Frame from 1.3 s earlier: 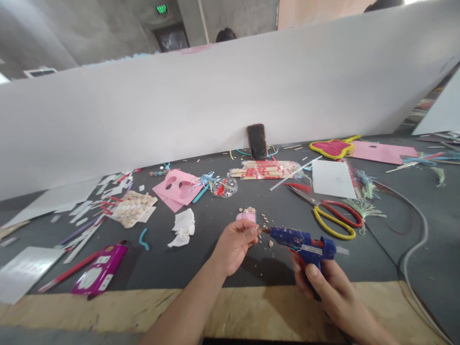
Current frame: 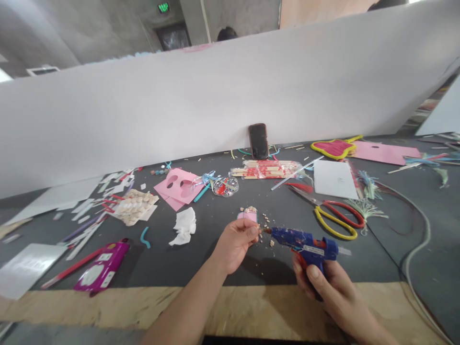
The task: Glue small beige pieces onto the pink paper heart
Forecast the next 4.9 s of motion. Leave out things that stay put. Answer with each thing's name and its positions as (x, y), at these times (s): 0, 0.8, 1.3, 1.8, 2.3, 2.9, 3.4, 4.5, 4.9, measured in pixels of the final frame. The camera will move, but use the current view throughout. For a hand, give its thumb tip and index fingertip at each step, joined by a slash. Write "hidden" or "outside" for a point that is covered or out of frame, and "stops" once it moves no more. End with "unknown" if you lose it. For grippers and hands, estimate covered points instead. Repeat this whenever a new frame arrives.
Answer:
blue hot glue gun: (307, 245) (335, 209) (338, 218) stops
small beige piece: (260, 230) hidden hidden (265, 235) (268, 239) (269, 240) hidden hidden hidden
left hand: (260, 228)/(256, 229) (257, 226)/(255, 227) (255, 224)/(254, 226) (266, 235)/(263, 235) (270, 240)/(266, 241) (271, 240)/(266, 242) (270, 241)/(269, 239) stops
right hand: (306, 263)/(297, 269) (336, 215)/(336, 200) (274, 242)/(273, 243) (277, 237)/(273, 235) (276, 243)/(271, 239) stops

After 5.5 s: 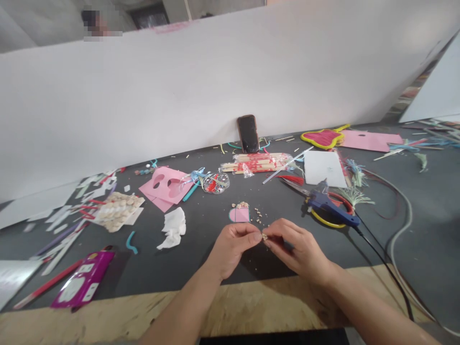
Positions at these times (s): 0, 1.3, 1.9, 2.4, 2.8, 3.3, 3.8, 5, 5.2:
left hand: (262, 235)/(261, 239) (263, 237)/(262, 241) (263, 237)/(265, 239) (263, 236)/(265, 239) (263, 236)/(265, 239) (251, 222)/(255, 230) (243, 216)/(248, 225) (223, 221)/(236, 219) (225, 223)/(232, 222)
right hand: (270, 240)/(264, 239) (269, 241)/(263, 240) (270, 241)/(264, 239) (271, 242)/(264, 237) (270, 241)/(263, 238) (270, 240)/(265, 238) (270, 241)/(265, 239) (273, 233)/(275, 235) (274, 236)/(276, 234)

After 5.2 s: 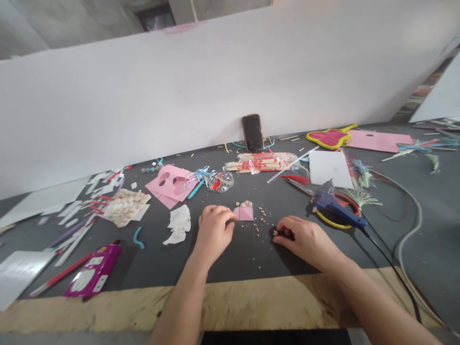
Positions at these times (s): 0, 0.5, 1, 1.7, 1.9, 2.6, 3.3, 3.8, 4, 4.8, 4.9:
left hand: (229, 221)/(236, 221) (243, 226)/(244, 230) (247, 218)/(255, 216) (257, 200)/(259, 206) (256, 196)/(258, 201) (267, 228)/(263, 224) (261, 232)/(255, 226) (263, 232)/(258, 218) (265, 230)/(264, 222) (267, 234)/(266, 233) (265, 232)/(265, 231)
right hand: (278, 236)/(280, 234) (286, 220)/(282, 217) (301, 211)/(289, 206) (302, 213)/(290, 207) (310, 220)/(295, 217) (268, 229)/(268, 226) (273, 223)/(274, 223) (266, 238)/(260, 235) (269, 233)/(264, 235) (319, 228)/(307, 218) (335, 217)/(329, 203)

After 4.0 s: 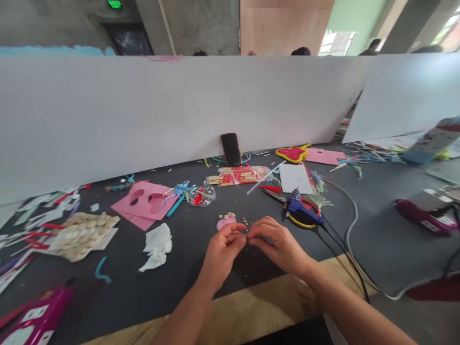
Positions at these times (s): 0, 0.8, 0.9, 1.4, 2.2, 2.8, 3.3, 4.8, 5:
blue hot glue gun: (300, 210) (300, 210) (300, 208) (296, 202) (285, 232) (283, 237) stops
small beige piece: hidden (250, 237) (249, 235) (247, 233) (243, 226) (244, 230) stops
left hand: (248, 235)/(247, 228) (250, 238)/(249, 238) (249, 237)/(248, 237) (246, 234)/(246, 233) (241, 226)/(241, 228) (240, 227)/(242, 232) stops
right hand: (252, 238)/(248, 240) (290, 226)/(281, 220) (301, 216)/(297, 206) (301, 207)/(300, 193) (288, 237)/(277, 247) (287, 243)/(277, 253) (287, 242)/(278, 256) (286, 243)/(281, 260) (286, 243)/(281, 259)

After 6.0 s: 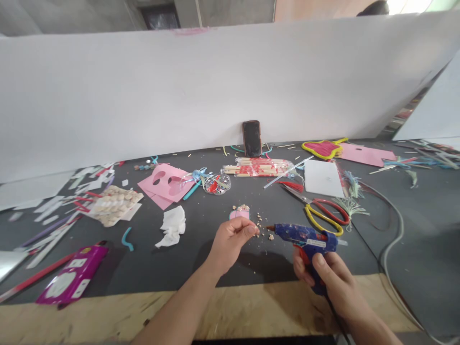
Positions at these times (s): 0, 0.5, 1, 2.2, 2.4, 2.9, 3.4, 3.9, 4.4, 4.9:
blue hot glue gun: (308, 241) (324, 205) (330, 207) stops
cluster of small beige pieces: (271, 237) (271, 237) (271, 237) (262, 232) stops
left hand: (257, 226)/(257, 233) (252, 223)/(253, 230) (252, 222)/(253, 230) (260, 232)/(259, 238) (260, 233)/(259, 239) (262, 235)/(260, 240) (260, 234)/(261, 241) (262, 235)/(262, 242) (263, 237)/(263, 242) (263, 234)/(266, 241)
right hand: (313, 250)/(299, 266) (320, 211)/(329, 194) (273, 239)/(272, 238) (266, 235)/(262, 231) (265, 234)/(261, 231) (265, 236)/(261, 232) (265, 236)/(262, 232) (265, 240)/(262, 235) stops

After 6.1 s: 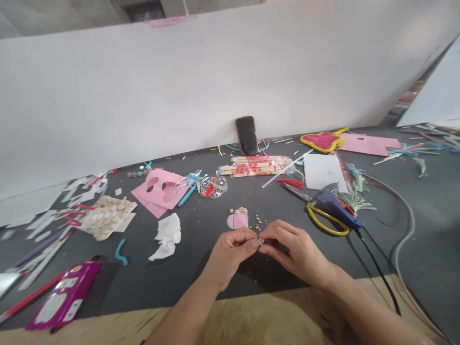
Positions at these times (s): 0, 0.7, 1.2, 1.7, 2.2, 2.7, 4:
cluster of small beige pieces: (261, 241) (262, 243) (262, 243) (263, 240) (261, 242) (262, 241) (266, 229)
left hand: (261, 240)/(264, 247) (258, 240)/(262, 247) (258, 239)/(262, 249) (257, 237)/(262, 245) (259, 240)/(263, 247) (260, 239)/(262, 248) (257, 232)/(262, 234)
right hand: (262, 247)/(260, 241) (263, 247)/(259, 243) (263, 247)/(259, 243) (263, 246)/(259, 240) (262, 247)/(258, 242) (262, 247)/(257, 242) (266, 229)/(266, 231)

